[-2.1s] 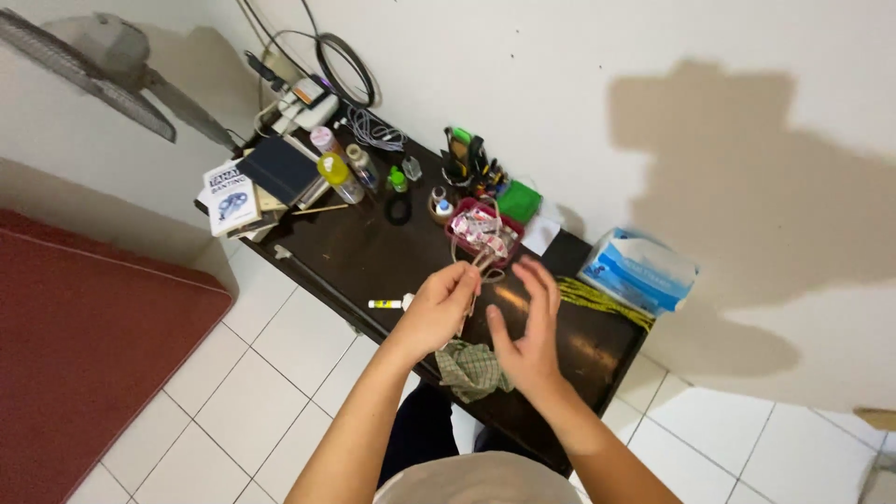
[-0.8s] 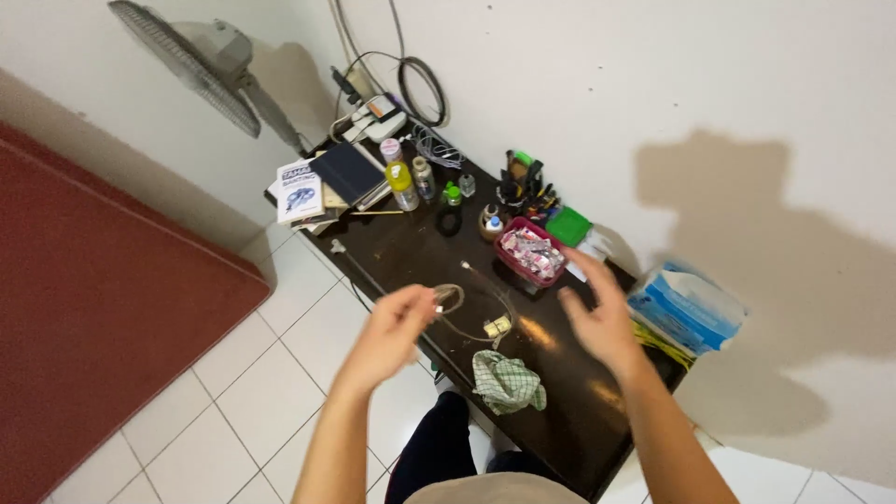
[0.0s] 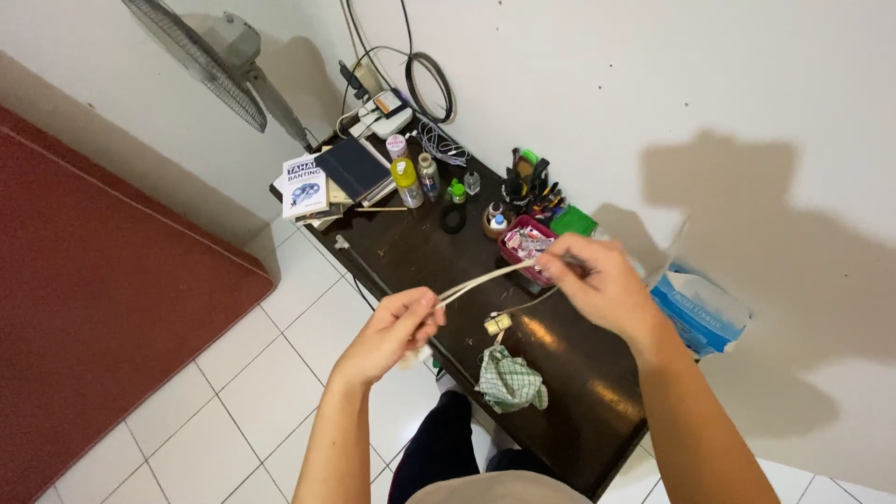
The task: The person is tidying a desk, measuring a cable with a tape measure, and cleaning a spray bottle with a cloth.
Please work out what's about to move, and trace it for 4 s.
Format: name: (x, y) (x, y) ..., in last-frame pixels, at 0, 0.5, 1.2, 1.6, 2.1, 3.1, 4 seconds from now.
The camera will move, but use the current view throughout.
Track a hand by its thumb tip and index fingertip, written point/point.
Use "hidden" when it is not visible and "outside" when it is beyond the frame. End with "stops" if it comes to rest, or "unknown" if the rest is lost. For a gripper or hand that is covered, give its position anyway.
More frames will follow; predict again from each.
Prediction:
white chargers with cables: (441, 311) (499, 310) (474, 305) (526, 332) (475, 318) (507, 337) (497, 321)
left hand: (430, 291)/(436, 321) (465, 276)/(463, 299) (439, 287)/(447, 307) (528, 330)/(533, 338) (456, 305)/(457, 323) (483, 312)/(471, 342) (493, 287)/(501, 325)
right hand: (540, 263)/(540, 271) (532, 298)/(541, 296) (566, 285)/(558, 275) (540, 291)/(538, 287) (654, 237)/(628, 253) (583, 251)/(592, 267) (526, 294)/(530, 317)

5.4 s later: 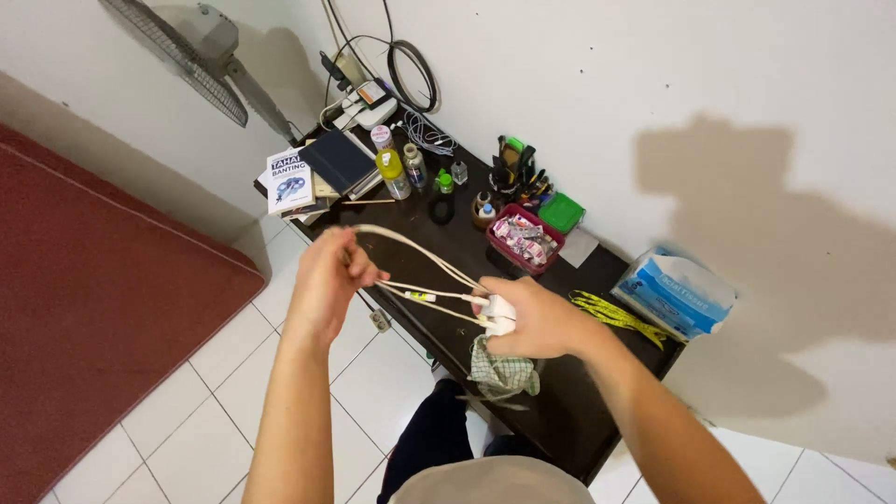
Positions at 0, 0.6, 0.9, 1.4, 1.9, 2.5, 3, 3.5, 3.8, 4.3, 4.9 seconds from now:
white chargers with cables: (462, 291) (484, 344) (484, 335) (464, 316) (474, 309) (548, 302) (568, 312) (587, 316) (593, 312) (609, 325) (605, 320)
left hand: (349, 230)/(352, 248) (476, 363)/(499, 289) (486, 360)/(489, 321) (506, 318)/(499, 321) (531, 299)/(508, 298) (595, 302)/(572, 305) (594, 305)/(581, 317) (622, 305)/(594, 344) (592, 312)/(570, 305) (595, 336)/(602, 297) (517, 329)/(514, 313)
right hand: (492, 347)/(481, 315) (490, 370)/(488, 341) (477, 351)/(487, 322) (496, 274)/(481, 256) (515, 278)/(517, 252) (599, 356)/(604, 363) (624, 341)/(628, 345) (632, 365)/(655, 354) (617, 352)/(672, 331) (608, 368)/(641, 345) (545, 308)/(543, 288)

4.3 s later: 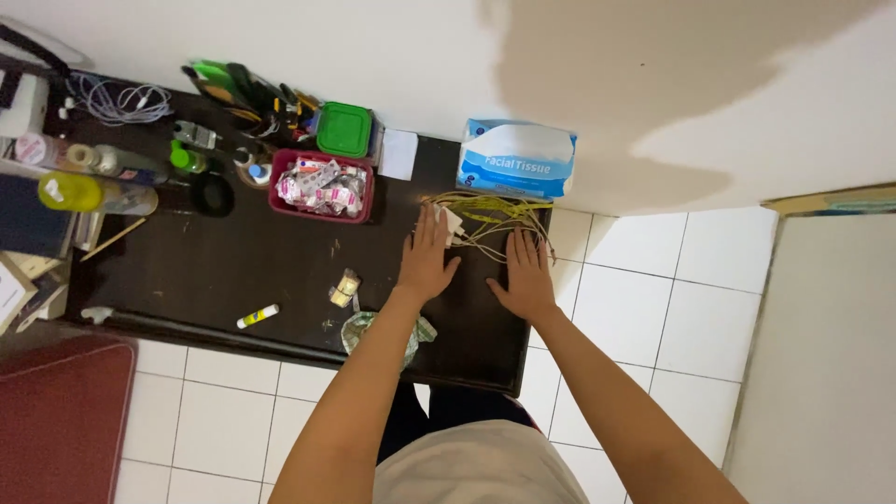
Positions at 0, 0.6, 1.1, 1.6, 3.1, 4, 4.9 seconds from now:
green checked cloth: (375, 335) (375, 335) (375, 335) (375, 335) (368, 330) (377, 294) (377, 294)
small pale yellow packet: (344, 288) (344, 288) (344, 288) (344, 288) (344, 288) (307, 287) (342, 117)
left hand: (458, 256)/(443, 211) (367, 309)/(358, 288) (344, 346)/(340, 340) (294, 274)/(288, 265) (337, 359)/(336, 338) (306, 290)/(304, 280) (309, 237)/(306, 227)
right hand: (487, 278)/(508, 235) (383, 270)/(368, 249) (342, 224)/(346, 218) (357, 225)/(368, 233) (385, 335)/(385, 312) (308, 286)/(305, 283) (352, 135)/(356, 115)

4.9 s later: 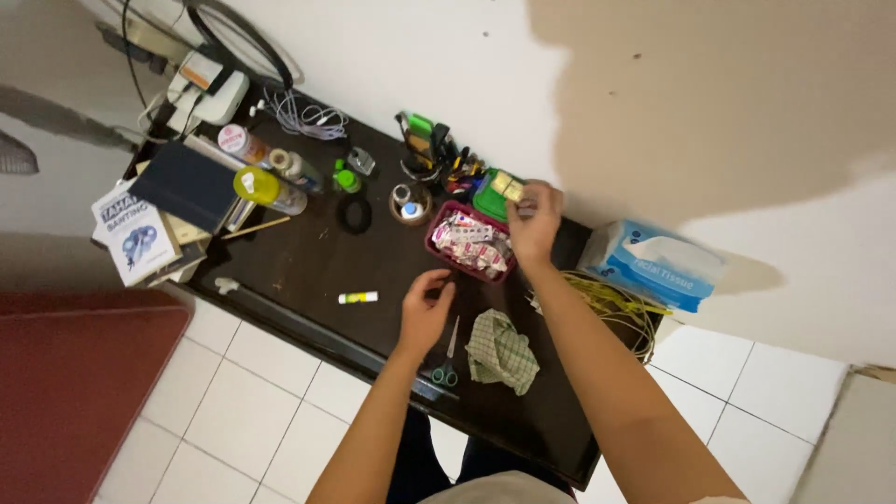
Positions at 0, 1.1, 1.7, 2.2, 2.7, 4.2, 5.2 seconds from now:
yellow and white glue stick: (357, 297) (352, 289) (367, 270) (397, 203) hidden (341, 260) (350, 269)
small clear bottle: (361, 161) (361, 161) (361, 161) (361, 161) (361, 161) (361, 161) (371, 235)
left hand: (449, 285)/(447, 274) (355, 301)/(355, 300) (342, 287)/(343, 274) (383, 246)/(379, 238) (375, 252)/(373, 246) (340, 269)/(335, 262) (336, 263)/(340, 259)
right hand: (511, 204)/(525, 190) (366, 305)/(359, 275) (370, 274)/(378, 260) (395, 210)/(395, 199) (394, 218)/(394, 211) (343, 240)/(345, 235) (369, 238)/(378, 221)

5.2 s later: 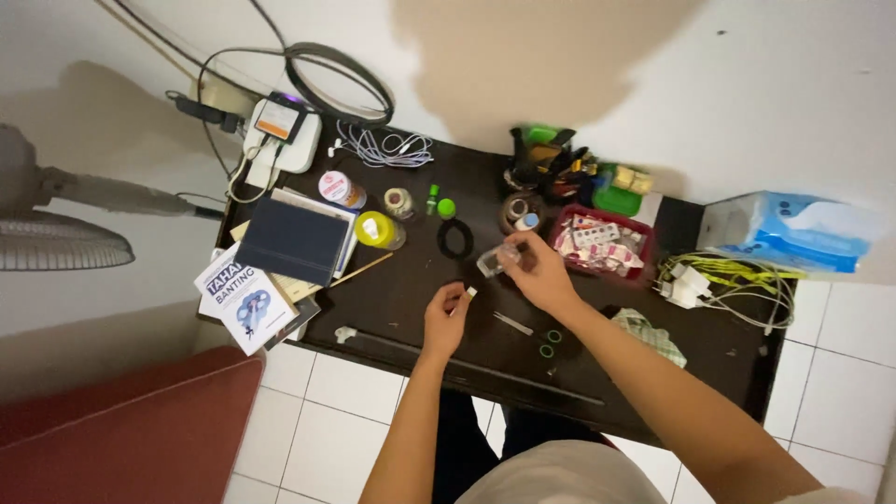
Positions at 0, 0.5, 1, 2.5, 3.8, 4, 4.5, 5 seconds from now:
white spray can with blue label: (399, 203) (399, 203) (399, 203) (399, 203) (399, 203) (399, 203) (441, 214) (511, 321)
small clear bottle: (497, 259) hidden hidden (495, 163) hidden hidden hidden hidden
slim green tube: (433, 197) (433, 197) (433, 197) (430, 205) (481, 165) (489, 159) stops
left hand: (465, 294)/(462, 288) (484, 244)/(470, 227) (463, 259)/(453, 245) (456, 267)/(449, 256) (469, 264)/(463, 251) (441, 261)/(437, 251) (414, 305)/(411, 296) (517, 339)/(506, 314)
right hand: (504, 263)/(508, 244) (477, 189)/(468, 183) (483, 164)/(478, 172) (448, 211)/(434, 204) (475, 164)/(474, 166) (433, 186)/(406, 167) (438, 215)/(440, 177) (566, 305)/(560, 283)

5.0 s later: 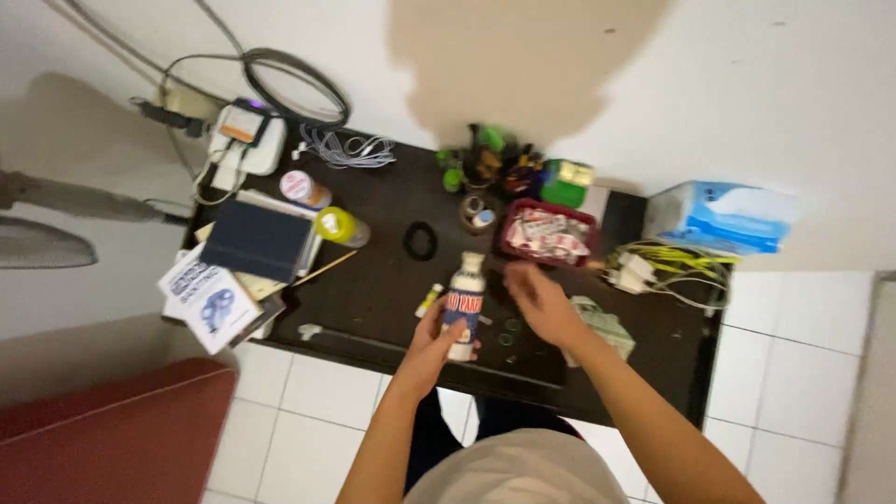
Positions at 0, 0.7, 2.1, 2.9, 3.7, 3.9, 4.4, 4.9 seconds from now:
green checked cloth: (602, 329) (540, 310) (458, 382) (465, 362) (455, 281) (479, 279) (469, 269) (445, 248)
white spray can with blue label: (463, 307) (490, 320) (416, 301) (444, 293) (408, 230) (408, 190) (417, 153) (412, 168)
left hand: (464, 320)/(457, 298) (511, 337)/(477, 294) (424, 327)/(392, 279) (471, 314)/(428, 278) (393, 215)/(403, 232) (431, 187)/(401, 180) (431, 158)/(410, 132) (428, 182)/(392, 162)
right hand: (511, 287)/(506, 268) (528, 316)/(543, 281) (438, 399)/(464, 303) (445, 282)/(420, 279) (470, 297)/(448, 297) (495, 291)/(474, 290) (487, 284)/(467, 277) (463, 267)/(443, 251)

